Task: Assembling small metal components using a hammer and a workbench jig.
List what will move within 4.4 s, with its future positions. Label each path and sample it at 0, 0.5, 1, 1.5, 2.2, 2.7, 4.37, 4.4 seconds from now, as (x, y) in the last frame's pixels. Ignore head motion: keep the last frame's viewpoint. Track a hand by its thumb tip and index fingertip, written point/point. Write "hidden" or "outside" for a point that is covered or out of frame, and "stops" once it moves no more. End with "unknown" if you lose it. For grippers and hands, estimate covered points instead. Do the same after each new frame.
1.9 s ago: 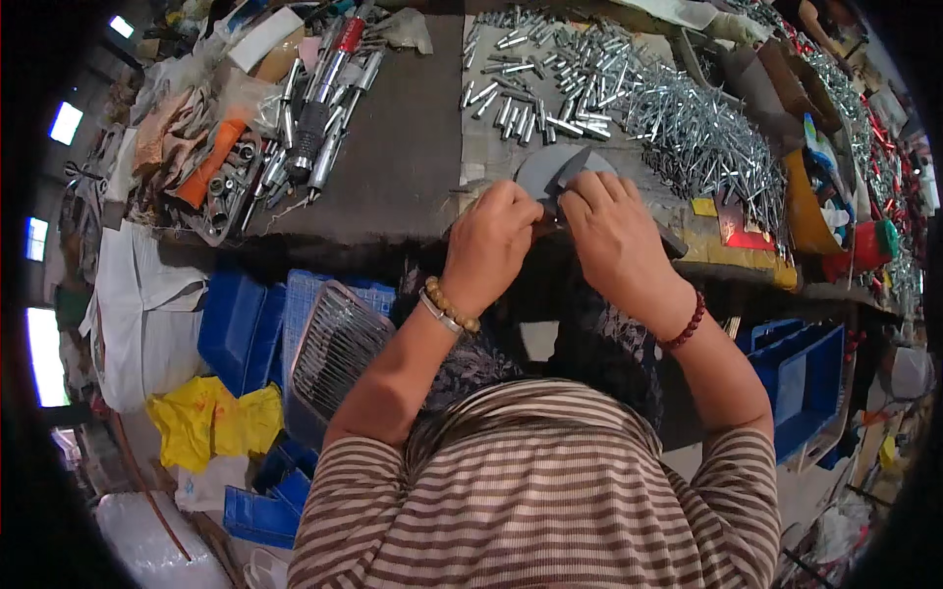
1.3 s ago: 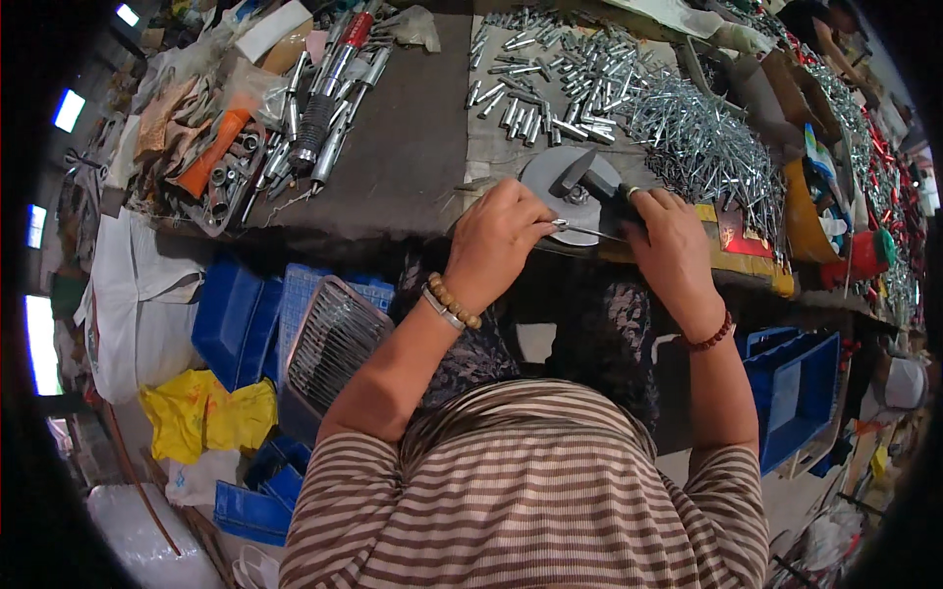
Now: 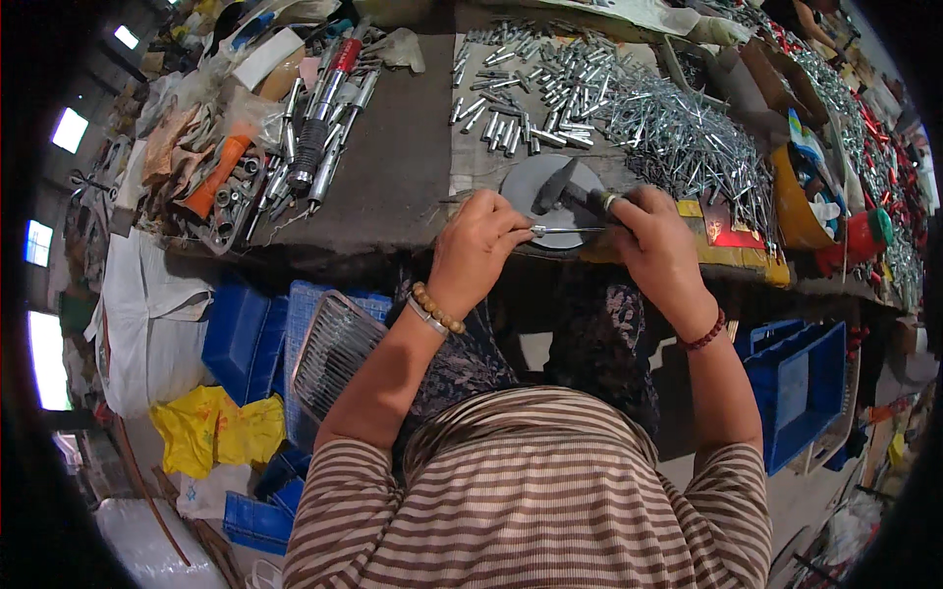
metal sleeve with thin rod: (553, 230) (544, 241) (492, 270) (319, 384) (324, 387) hidden hidden hidden
left hand: (522, 233)/(519, 226) (513, 247)/(504, 207) (491, 275)/(463, 240) (315, 378)/(301, 371) (321, 383)/(309, 375) (276, 355)/(268, 348) (579, 101)/(581, 73) (581, 98)/(584, 72)
right hand: (620, 228)/(617, 205) (566, 298)/(573, 287) (522, 332)/(518, 313) (516, 333)/(507, 321) (521, 336)/(512, 328) (519, 341)/(512, 329) (485, 293)/(485, 272) (485, 288)/(484, 266)

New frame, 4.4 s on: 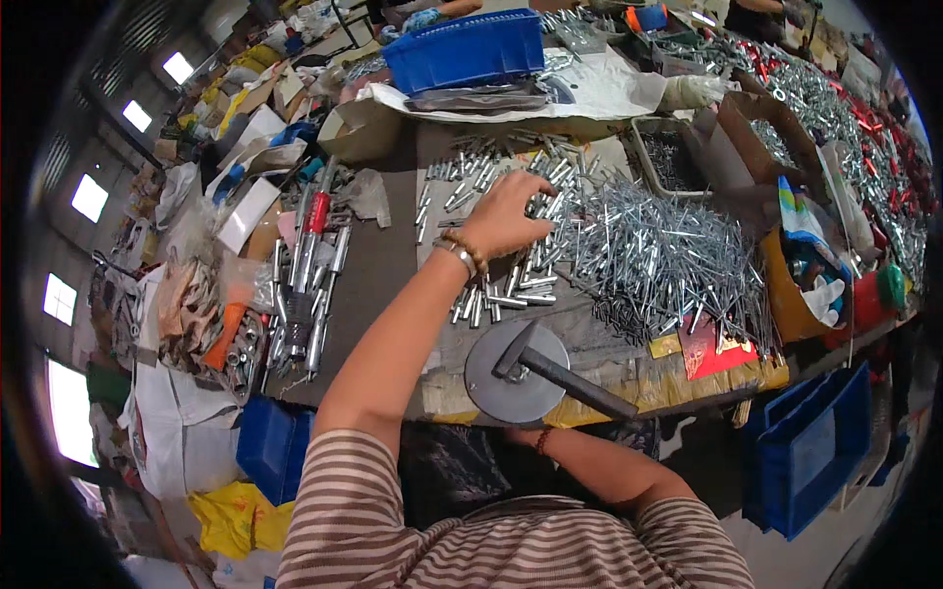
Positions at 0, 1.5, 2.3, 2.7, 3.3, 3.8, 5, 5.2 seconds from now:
black-handled hammer: (560, 375) (560, 375) (538, 331) (520, 334) (520, 334) (520, 334) (537, 360) (543, 356)
handful of metal sleeves: (539, 208) (463, 331) (481, 313) (415, 344) stops
silver metal sleeve: hidden hidden hidden hidden hidden hidden (499, 404) (453, 382)
left hand: (548, 229)/(549, 195) (461, 341)/(459, 314) (489, 322)/(488, 307) (494, 314)/(489, 300) (426, 330)/(423, 317) (470, 382)/(466, 370) (499, 412)/(489, 396) (448, 390)/(442, 375)
right hand: (488, 413)/(485, 391) (449, 383)/(440, 352) (452, 402)/(448, 370) (458, 407)/(454, 377) (473, 411)/(465, 384) (514, 471)/(508, 456) (545, 405)/(544, 398) (561, 400)/(564, 392)

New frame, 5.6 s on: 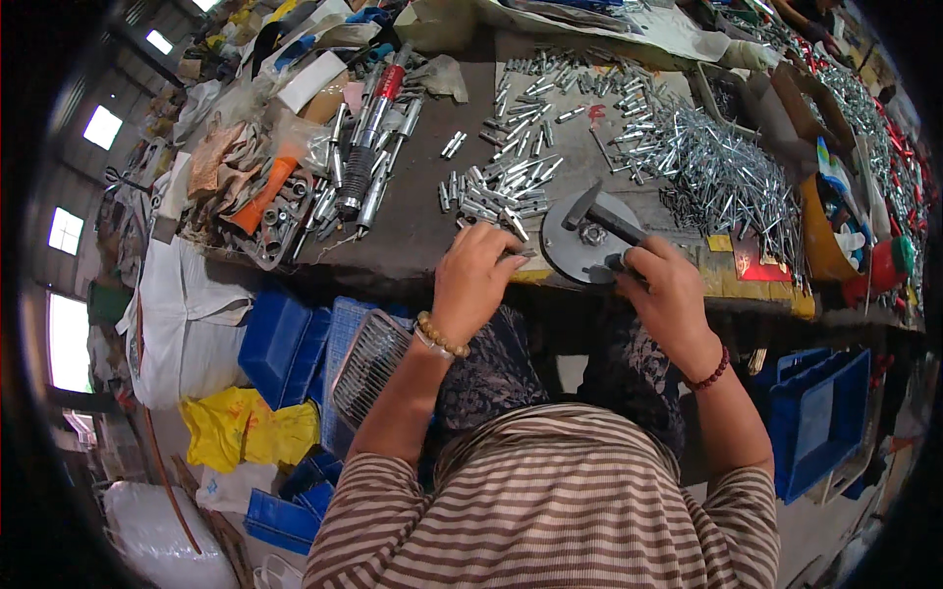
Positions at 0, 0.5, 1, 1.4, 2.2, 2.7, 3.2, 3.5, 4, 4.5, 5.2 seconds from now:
black-handled hammer: (619, 227) (612, 221) (612, 221) (612, 221) (612, 221) (612, 221) (620, 223) (629, 234) (626, 271) (631, 254) (622, 236)
silver metal sleeve: (522, 253) (568, 259) (576, 261) (576, 264) (577, 262) (573, 257) (579, 261) (578, 259) (580, 260) (581, 259) (570, 262)
thin metal rod: hidden hidden hidden (596, 265) (615, 268) (615, 268) (616, 268) (617, 265) (612, 264) (608, 263) (593, 301)
left hand: (522, 261)/(515, 252) (565, 264)/(560, 252) (565, 266)/(564, 255) (561, 266)/(558, 259) (565, 265)/(562, 258) (561, 262)/(562, 257) (569, 263)/(565, 257) (567, 264)/(561, 257) (563, 265)/(563, 256) (566, 262)/(563, 254) (565, 279)/(556, 239)
right hand: (624, 280)/(632, 268) (616, 270)/(622, 262) (618, 269)/(615, 265) (617, 273)/(615, 266) (636, 250)/(640, 233) (602, 260)/(598, 250) (645, 251)/(645, 226) (662, 275)/(665, 249) (668, 316)/(659, 298) (663, 300)/(659, 280) (601, 326)/(612, 315)

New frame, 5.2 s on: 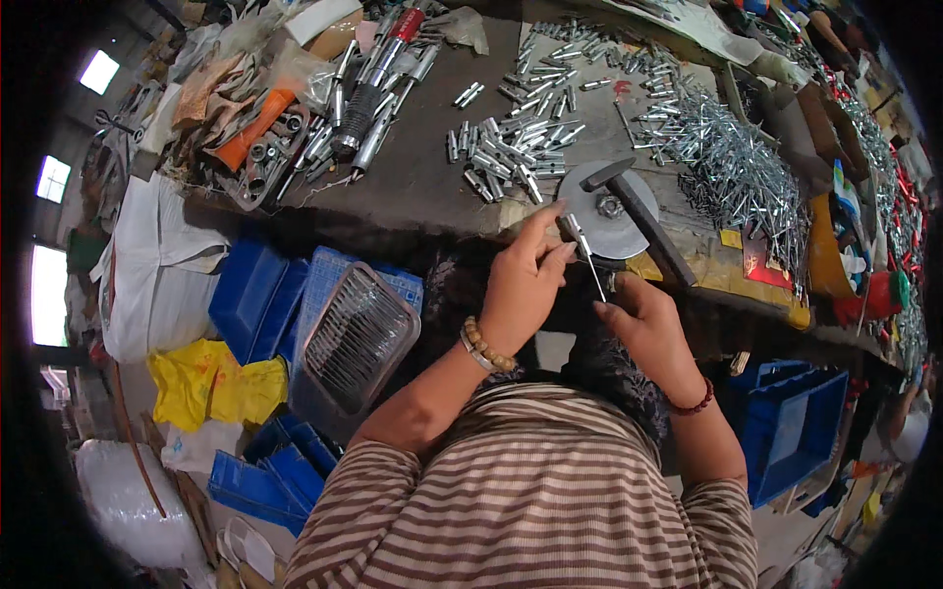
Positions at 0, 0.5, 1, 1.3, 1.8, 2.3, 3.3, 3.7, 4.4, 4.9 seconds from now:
black-handled hammer: (639, 215) (639, 215) (639, 215) (639, 215) (639, 215) (639, 215) (627, 183) (638, 200) stops
silver metal sleeve: (578, 236) (526, 247) (319, 365) (324, 355) hidden hidden hidden hidden hidden hidden
thin metal rod: (597, 280) (542, 298) (345, 388) (351, 380) hidden hidden hidden hidden hidden hidden
silver metal sleeve: hidden hidden hidden hidden hidden (522, 186) (562, 234) (583, 235) stops
left hand: (570, 253)/(565, 209) (531, 273)/(508, 232) (322, 371)/(307, 360) (335, 363)/(319, 353) (355, 256)/(344, 240) (537, 200)/(513, 173) (554, 243)/(561, 226) (570, 242)/(572, 227) stops
right hand: (602, 307)/(614, 297) (554, 327)/(551, 303) (526, 333)/(520, 313) (537, 331)/(531, 316) (525, 351)/(523, 341) (573, 328)/(575, 314) (627, 188)/(632, 167) (636, 260)/(642, 248) (634, 255)/(632, 250) (643, 247)/(640, 240)

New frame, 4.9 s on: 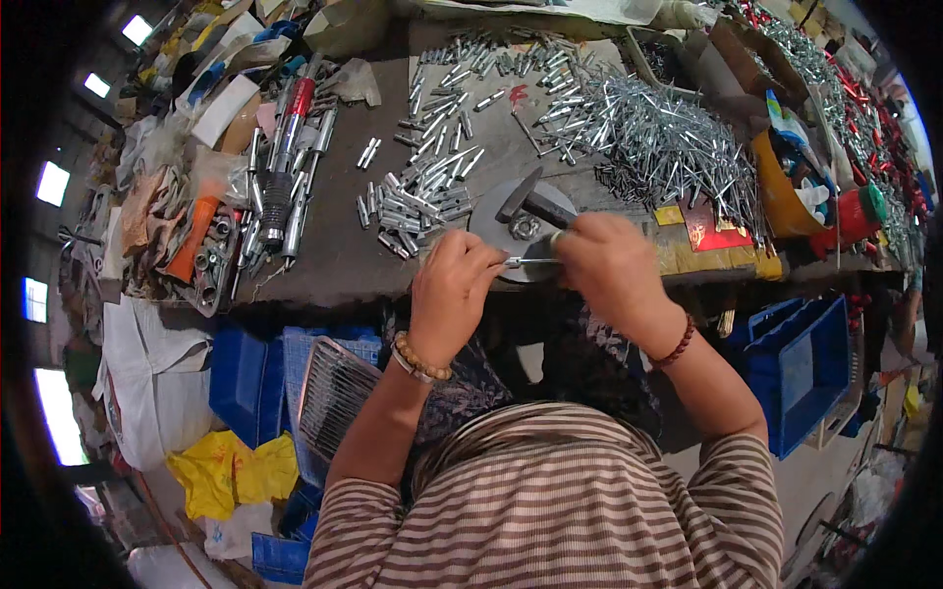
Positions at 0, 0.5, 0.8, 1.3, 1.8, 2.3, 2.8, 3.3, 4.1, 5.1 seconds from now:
black-handled hammer: (554, 214) (554, 214) (554, 214) (554, 214) (554, 214) (557, 216) (561, 265) (586, 250) (579, 232) (544, 227)
silver metal sleeve: (510, 262) (512, 261) (512, 259) (514, 257) (515, 257) (515, 257) (514, 255) (515, 257) (514, 257) (492, 271)
thin metal rod: (541, 261) (557, 262) (555, 259) (555, 259) (555, 259) (556, 259) (556, 259) (557, 258) (555, 256) (514, 320)
left hand: (494, 267)/(498, 259) (498, 266)/(500, 257) (498, 265)/(499, 257) (498, 266)/(497, 259) (485, 265)/(492, 257) (502, 264)/(499, 255) (499, 263)/(497, 253) (500, 264)/(495, 256) (499, 265)/(496, 256) (501, 298)/(468, 260)
right hand: (574, 254)/(568, 248) (607, 177)/(607, 171) (574, 226)/(579, 207) (542, 258)/(536, 243) (534, 259)/(526, 249) (590, 237)/(584, 209) (611, 297)/(594, 281) (625, 283)/(621, 267) (618, 280)/(616, 250) (519, 351)/(518, 334)

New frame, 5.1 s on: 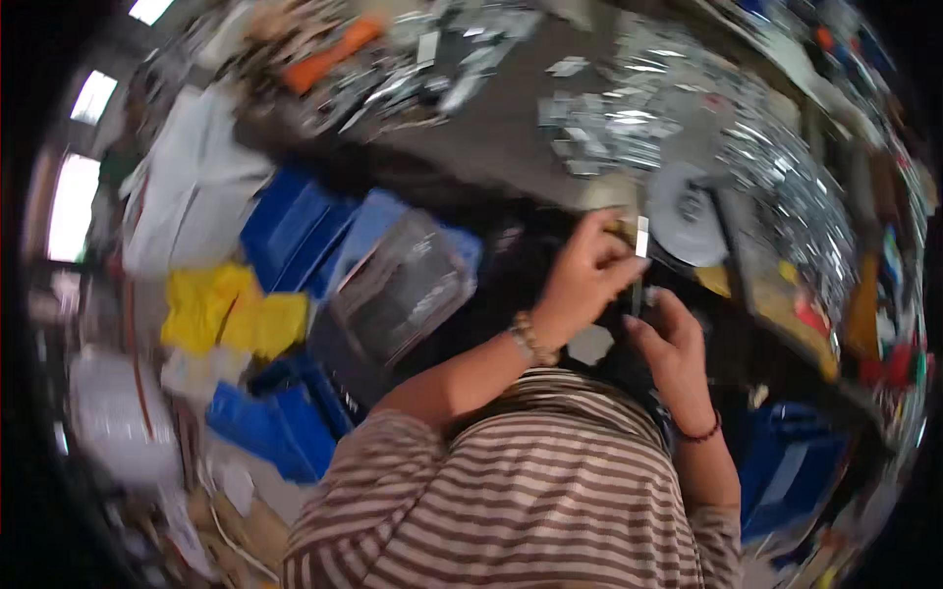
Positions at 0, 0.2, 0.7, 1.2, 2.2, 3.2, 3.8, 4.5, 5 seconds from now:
black-handled hammer: (732, 239) (732, 239) (732, 239) (732, 239) (732, 239) (732, 239) (732, 239) (732, 239) (737, 218)
silver metal sleeve: (642, 237) (585, 239) (352, 305) (353, 306) hidden hidden hidden hidden hidden
thin metal rod: (638, 292) (584, 305) (374, 333) (377, 334) hidden hidden hidden hidden hidden
silver metal sleeve: hidden hidden hidden hidden (563, 161) (561, 169) (564, 154) (555, 158) (648, 218)
left hand: (641, 265)/(622, 216) (588, 269)/(568, 221) (357, 310)/(338, 299) (359, 315)/(343, 304) (571, 178)/(546, 140) (571, 183)/(557, 153) (566, 169)/(567, 139) (554, 174)/(548, 139) (629, 218)/(644, 204)
right hand: (628, 322)/(632, 306) (606, 332)/(606, 305) (583, 334)/(577, 313) (587, 334)/(580, 316) (603, 346)/(605, 331) (595, 142)/(611, 126) (607, 148)/(623, 139) (628, 172)/(626, 155) (711, 256)/(720, 242)

